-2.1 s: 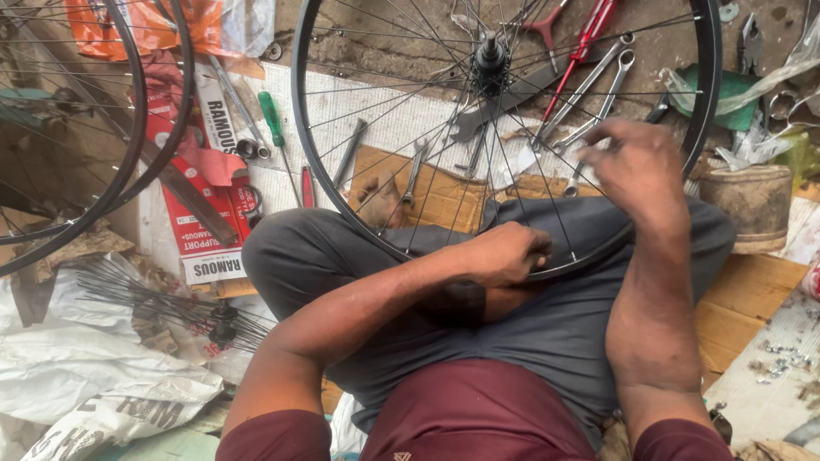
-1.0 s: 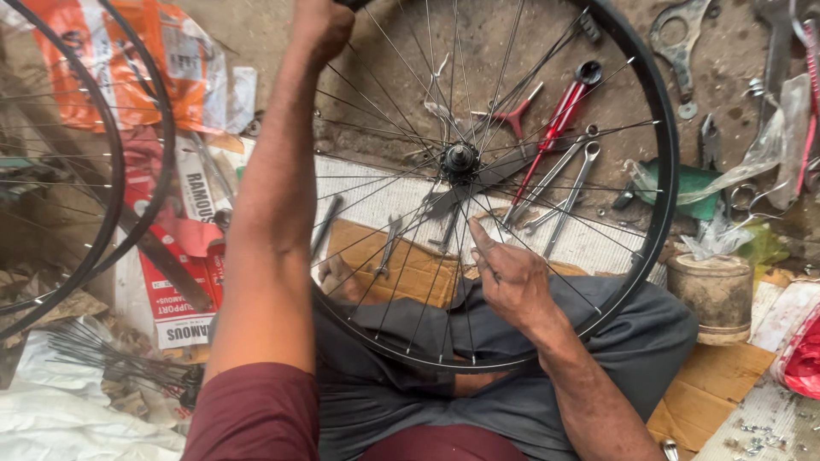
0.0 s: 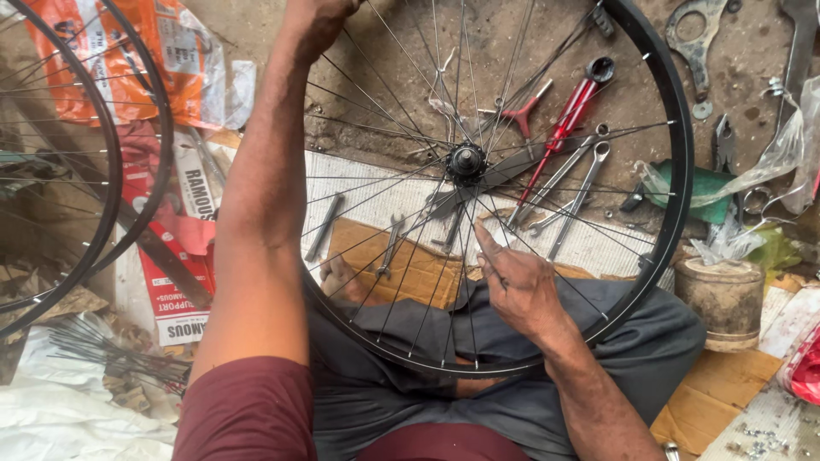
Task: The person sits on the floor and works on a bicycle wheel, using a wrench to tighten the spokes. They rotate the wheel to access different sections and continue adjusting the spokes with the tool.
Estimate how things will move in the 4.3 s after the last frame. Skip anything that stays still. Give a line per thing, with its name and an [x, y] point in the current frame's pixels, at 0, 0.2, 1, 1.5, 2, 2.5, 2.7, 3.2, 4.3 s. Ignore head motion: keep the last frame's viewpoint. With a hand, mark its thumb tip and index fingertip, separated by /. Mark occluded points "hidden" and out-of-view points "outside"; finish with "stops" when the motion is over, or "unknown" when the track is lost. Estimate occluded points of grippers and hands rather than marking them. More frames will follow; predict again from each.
black spoked bicycle wheel: [468, 163] [467, 159] [473, 158] [478, 148] [481, 146] [481, 145] [479, 141] [483, 130] [487, 130]
small metal spoke wrench: [500, 278] [498, 274] [506, 271] [515, 264] [522, 259] [522, 257] [520, 255] [524, 243] [526, 241]
right hand: [480, 261]/[475, 222] [479, 257]/[474, 218] [489, 257]/[481, 220] [497, 250]/[491, 214] [498, 245]/[494, 208] [496, 246]/[494, 209] [497, 243]/[493, 206] [503, 230]/[498, 194] [505, 229]/[502, 194]

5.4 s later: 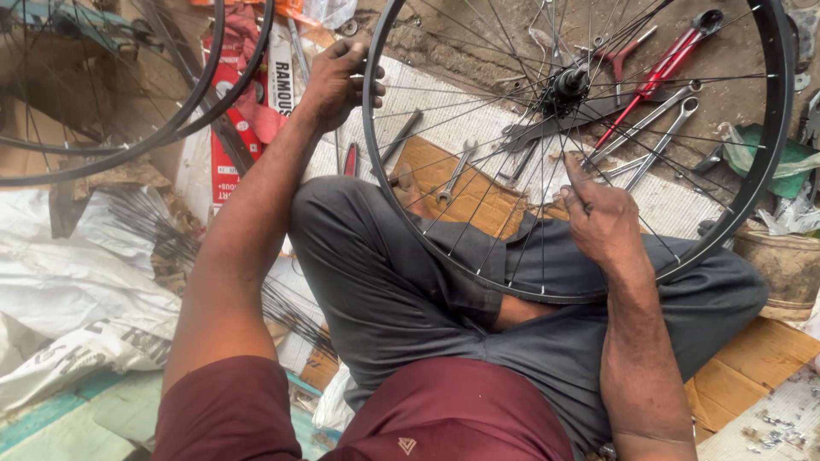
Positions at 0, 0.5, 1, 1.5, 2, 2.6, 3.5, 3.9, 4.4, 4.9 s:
black spoked bicycle wheel: [568, 87] [563, 87] [564, 91] [568, 82] [573, 86] [568, 89] [567, 98] [565, 108] [570, 98] [565, 83]
left hand: [366, 53]/[366, 47] [368, 50]/[367, 44] [375, 83]/[371, 56] [363, 108]/[366, 106] [380, 137]/[373, 145] [385, 122]/[369, 146] [439, 171]/[425, 172] [438, 184]/[437, 186] [438, 176]/[444, 173] [382, 64]/[376, 51]

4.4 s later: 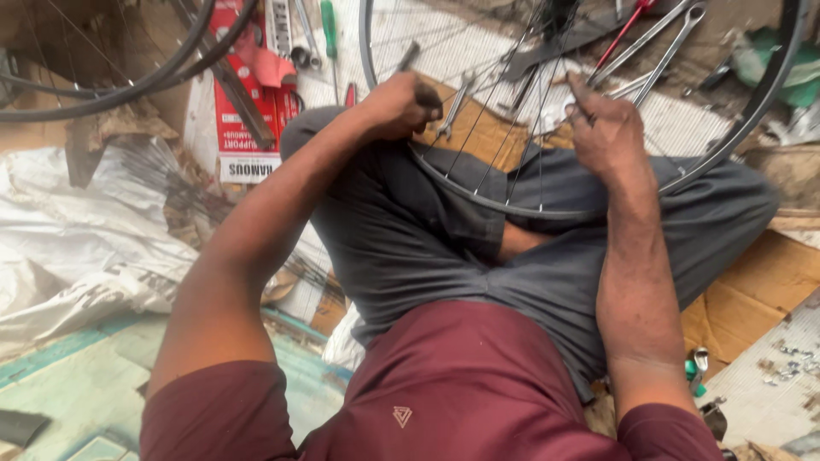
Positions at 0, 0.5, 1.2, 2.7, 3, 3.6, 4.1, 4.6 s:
black spoked bicycle wheel: [561, 10] outside [549, 3] [554, 9] [551, 7] [555, 11] [578, 42] [576, 53]
small metal spoke wrench: [588, 117] [579, 123] [574, 129] [586, 133] [587, 132] [589, 137] [596, 124] [608, 114]
left hand: [431, 111]/[437, 109] outside outside outside outside outside [421, 23]/[417, 7] [525, 194]/[529, 188]
right hand: [569, 107]/[570, 71] [565, 114]/[565, 76] [558, 118]/[555, 76] [570, 123]/[567, 85] [569, 122]/[566, 85] [573, 128]/[568, 91] [582, 118]/[582, 75] [588, 112]/[593, 75]

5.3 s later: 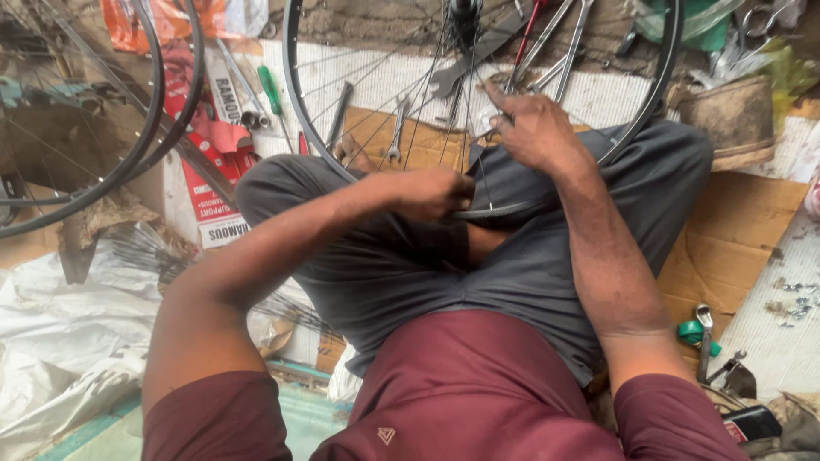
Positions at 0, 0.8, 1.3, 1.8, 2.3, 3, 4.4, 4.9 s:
black spoked bicycle wheel: [469, 18] [462, 20] [469, 25] [461, 23] outside outside outside outside
small metal spoke wrench: [507, 118] [503, 120] hidden hidden hidden [618, 63] [502, 132] [502, 129]
left hand: [467, 206]/[463, 203] [478, 205]/[462, 198] [514, 188]/[525, 160] [523, 187]/[517, 186] [503, 140]/[496, 144] [463, 92]/[464, 105] [462, 97]/[464, 113] [462, 91]/[467, 105]
right hand: [490, 121]/[486, 79] [490, 122]/[484, 84] [497, 120]/[490, 87] [493, 116]/[489, 102] [690, 61]/[713, 33] [650, 28]/[645, 23] [473, 124]/[483, 119] [472, 121]/[489, 118]

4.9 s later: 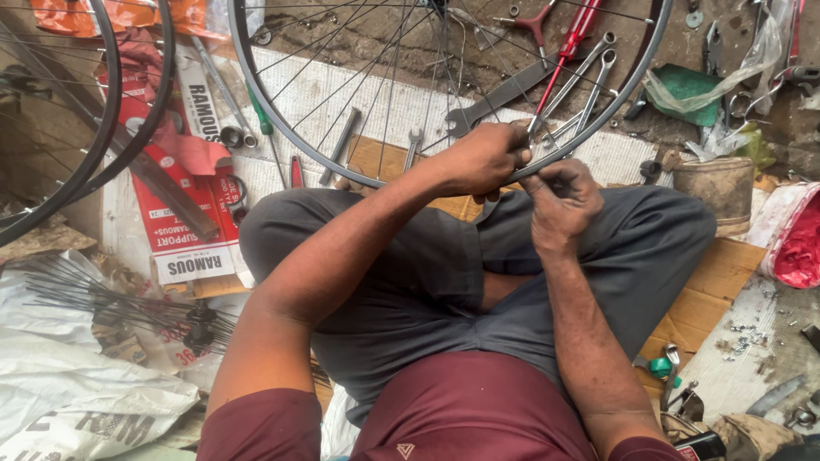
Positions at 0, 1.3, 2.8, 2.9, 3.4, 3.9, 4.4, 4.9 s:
black spoked bicycle wheel: [441, 6] outside outside outside outside outside outside outside
small metal spoke wrench: [557, 187] [548, 169] [548, 160] [546, 157] [562, 150] [576, 143] [529, 136] [552, 81]
left hand: [531, 150]/[527, 160] [529, 147]/[515, 146] [524, 139]/[505, 142] [525, 142]/[507, 145] [506, 148]/[490, 158] [456, 186]/[453, 188] [471, 64]/[450, 64] [464, 71]/[452, 64]
right hand: [526, 175]/[544, 174] [518, 170]/[532, 157] [520, 163]/[527, 152] [520, 162]/[528, 152] [514, 168]/[517, 162] [553, 143]/[561, 133] [509, 135]/[518, 121] [506, 12]/[494, 13]

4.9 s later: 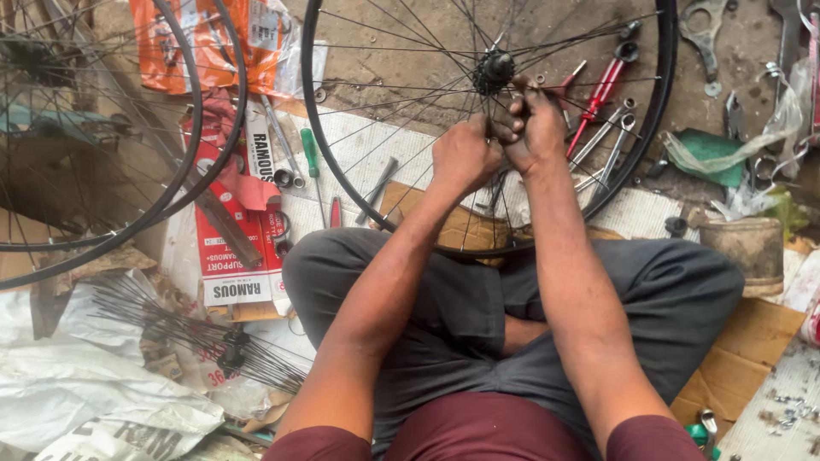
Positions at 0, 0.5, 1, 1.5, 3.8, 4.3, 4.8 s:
black spoked bicycle wheel: [493, 72] [486, 75] [480, 69] [484, 74] [484, 100] stops
small metal spoke wrench: [577, 150] [604, 95] hidden hidden [516, 190] stops
left hand: [495, 140]/[484, 132] [485, 143]/[478, 136] [486, 139]/[474, 131] [498, 158]/[494, 133] unknown
right hand: [534, 89]/[523, 90] [622, 72]/[613, 86] [479, 253]/[475, 238] [499, 179]/[498, 172] [490, 190]/[496, 196] stops

